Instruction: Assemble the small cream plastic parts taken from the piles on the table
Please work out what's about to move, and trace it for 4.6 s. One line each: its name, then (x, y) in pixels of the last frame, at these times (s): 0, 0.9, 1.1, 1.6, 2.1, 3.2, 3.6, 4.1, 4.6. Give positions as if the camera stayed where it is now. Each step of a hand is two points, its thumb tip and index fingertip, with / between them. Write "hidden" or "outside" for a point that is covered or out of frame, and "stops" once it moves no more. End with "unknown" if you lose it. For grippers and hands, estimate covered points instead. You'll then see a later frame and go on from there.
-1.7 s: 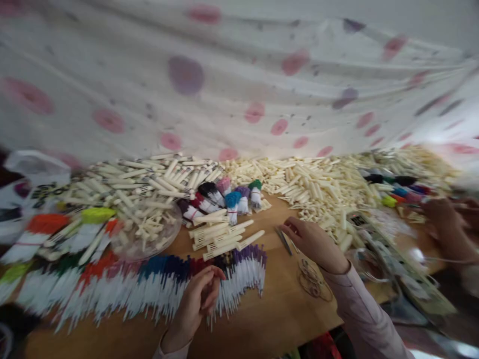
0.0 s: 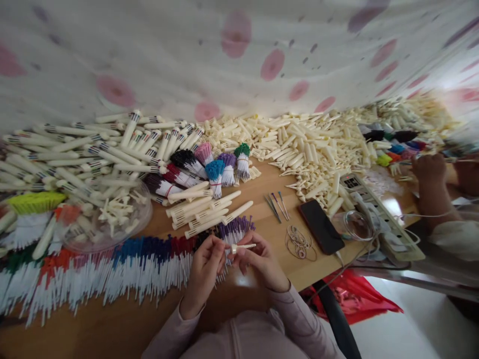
cream plastic stem with flared head: (239, 247) (234, 249) (232, 248) (230, 248) (230, 247) (226, 249) stops
left hand: (222, 240)/(225, 253) (221, 244)/(221, 247) (224, 245)/(222, 251) (219, 244)/(217, 252) (219, 243)/(217, 251) (218, 241)/(214, 251) (217, 241)/(216, 246) (215, 240)/(211, 251) (218, 242)/(216, 249)
right hand: (238, 248)/(242, 248) (237, 248)/(237, 249) (236, 249)/(236, 249) (231, 251)/(233, 250) (229, 252)/(232, 248) (231, 252)/(228, 254) stops

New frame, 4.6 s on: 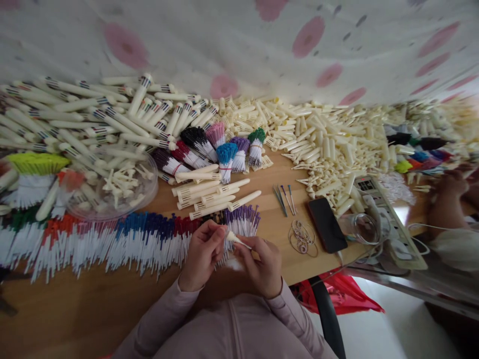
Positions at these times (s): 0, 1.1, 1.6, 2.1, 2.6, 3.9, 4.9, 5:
cream plastic stem with flared head: (234, 237) (234, 242) (238, 246) (236, 243) (236, 246) (241, 246) (246, 252) (246, 251)
left hand: (226, 227)/(221, 234) (230, 234)/(229, 238) (232, 236)/(231, 239) (232, 235)/(231, 237) (233, 236)/(232, 241) (245, 247)/(250, 251) (244, 255)/(240, 264) (243, 255)/(240, 263)
right hand: (237, 242)/(233, 242) (239, 244)/(237, 264) (242, 239)/(240, 252) (241, 238)/(236, 253) (239, 241)/(237, 258) (247, 250)/(246, 254) (251, 251)/(251, 264) (251, 250)/(251, 263)

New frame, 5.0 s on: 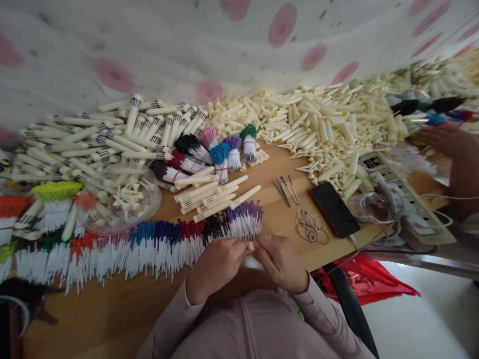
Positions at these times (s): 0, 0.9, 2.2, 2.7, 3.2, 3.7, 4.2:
cream plastic stem with flared head: hidden hidden hidden hidden hidden (253, 230) (244, 239)
left hand: (248, 250)/(246, 258) (245, 248)/(251, 251) (214, 243)/(217, 254) (235, 252)/(238, 261) (234, 244)/(242, 249) (231, 234)/(231, 240) (236, 235)/(234, 243)
right hand: (255, 244)/(257, 257) (252, 245)/(257, 257) (115, 207)/(157, 205) (301, 146)/(304, 144) (291, 145)/(293, 150) (251, 234)/(253, 230) (244, 241)/(246, 238)

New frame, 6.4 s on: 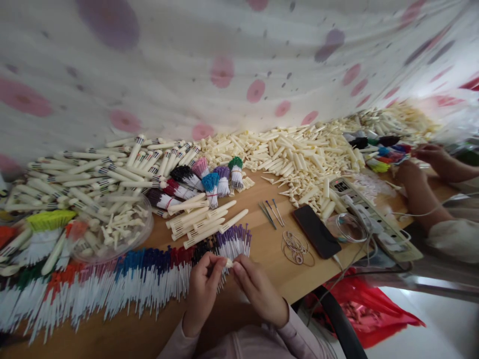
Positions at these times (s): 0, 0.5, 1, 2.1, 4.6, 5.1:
cream plastic stem with flared head: (230, 263) (231, 264) (233, 264) (237, 287) hidden hidden
left hand: (225, 257)/(224, 268) (226, 259)/(228, 261) (229, 257)/(228, 267) (240, 289)/(236, 301) (237, 272)/(237, 271) (247, 279)/(247, 275)
right hand: (233, 262)/(235, 281) (236, 267)/(234, 282) (238, 264)/(240, 284) (239, 285)/(245, 299) (295, 204)/(283, 203) (263, 180)/(265, 175)

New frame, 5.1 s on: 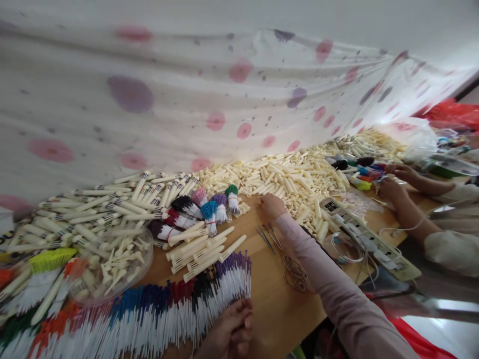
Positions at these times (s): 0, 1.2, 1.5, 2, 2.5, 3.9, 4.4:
cream plastic stem with flared head: hidden (244, 290) (241, 285) (233, 293) (231, 294) stops
left hand: (249, 310)/(249, 306) (234, 297)/(231, 288) (229, 291)/(233, 292) (222, 291)/(228, 286) (224, 288)/(230, 281) (221, 286)/(222, 297) (218, 286)/(218, 301)
right hand: (258, 204)/(259, 199) (249, 279)/(252, 281) (250, 280)/(253, 282) (243, 292)/(247, 293) (241, 295)/(246, 306) (235, 300)/(236, 314) (234, 298)/(232, 309)

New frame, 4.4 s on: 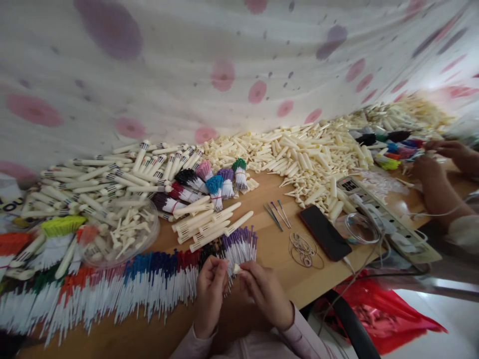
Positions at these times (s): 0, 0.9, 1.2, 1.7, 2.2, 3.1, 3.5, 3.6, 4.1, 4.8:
cream plastic stem with flared head: (237, 269) (239, 270) (239, 269) (238, 269) (237, 270) (243, 280) (240, 275) (240, 280) (247, 298) (255, 283)
left hand: (224, 259)/(224, 272) (232, 263)/(229, 274) (230, 261)/(227, 274) (230, 261)/(227, 274) (231, 262)/(227, 275) (237, 269)/(235, 279) (241, 275)/(248, 279) (243, 280)/(248, 289) (248, 303)/(248, 318) (252, 286)/(248, 302)
right hand: (240, 271)/(238, 280) (241, 271)/(243, 284) (238, 273)/(236, 268) (238, 272)/(240, 273) (240, 270)/(242, 284) (245, 271)/(249, 291) (248, 275)/(248, 289) (250, 277)/(252, 286) (249, 294)/(255, 312) (258, 280)/(266, 299)

